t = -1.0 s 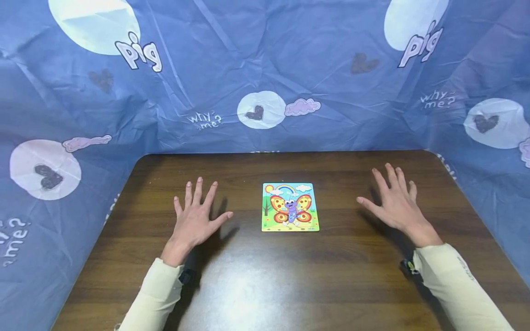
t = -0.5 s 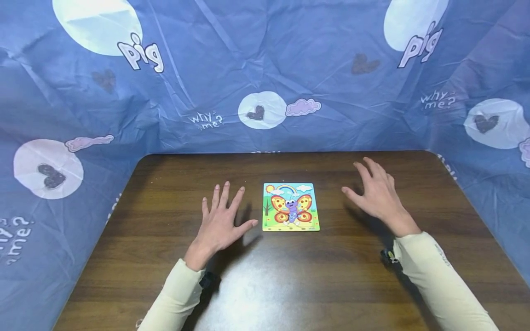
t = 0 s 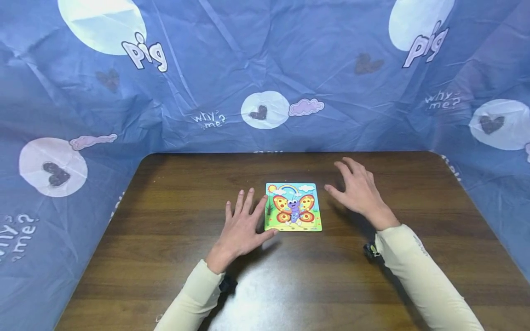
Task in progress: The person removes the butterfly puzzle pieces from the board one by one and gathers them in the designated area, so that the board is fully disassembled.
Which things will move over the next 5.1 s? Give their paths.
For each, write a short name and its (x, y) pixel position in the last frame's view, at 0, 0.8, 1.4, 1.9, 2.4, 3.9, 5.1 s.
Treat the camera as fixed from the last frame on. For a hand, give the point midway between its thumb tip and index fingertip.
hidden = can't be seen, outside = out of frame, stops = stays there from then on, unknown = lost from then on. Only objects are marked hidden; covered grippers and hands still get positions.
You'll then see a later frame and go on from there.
right hand: (326, 174) (300, 175) (283, 180) (274, 185) (271, 188) (266, 189) (266, 190)

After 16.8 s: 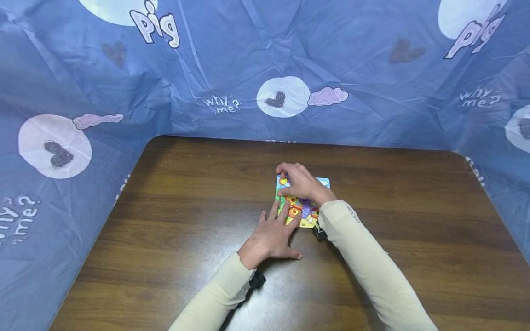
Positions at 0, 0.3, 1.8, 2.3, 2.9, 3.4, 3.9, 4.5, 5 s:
puzzle piece with yellow sun: (285, 184) (285, 184) (287, 183) (288, 184) (288, 183) (288, 184) (297, 180) (332, 182) (355, 187)
right hand: (274, 182) (274, 182) (276, 183) (277, 184) (284, 178) (288, 178) (296, 176) (328, 177) (351, 181)

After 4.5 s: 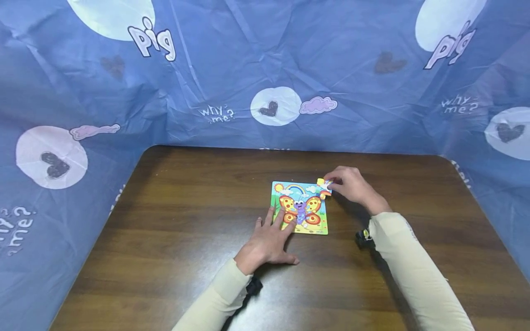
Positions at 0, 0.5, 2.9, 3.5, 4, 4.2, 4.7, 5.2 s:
puzzle piece with yellow sun: (325, 187) (348, 191) (352, 194) stops
right hand: (321, 182) (344, 186) (346, 194) (345, 194) (345, 177) (342, 175) (325, 181) (298, 185)

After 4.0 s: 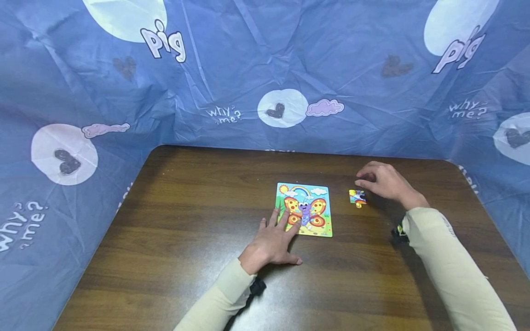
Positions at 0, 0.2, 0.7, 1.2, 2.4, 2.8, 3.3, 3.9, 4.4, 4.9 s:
right hand: (350, 179) (348, 178) (330, 183) (303, 187) (290, 196) (289, 198) (290, 197) (291, 192) stops

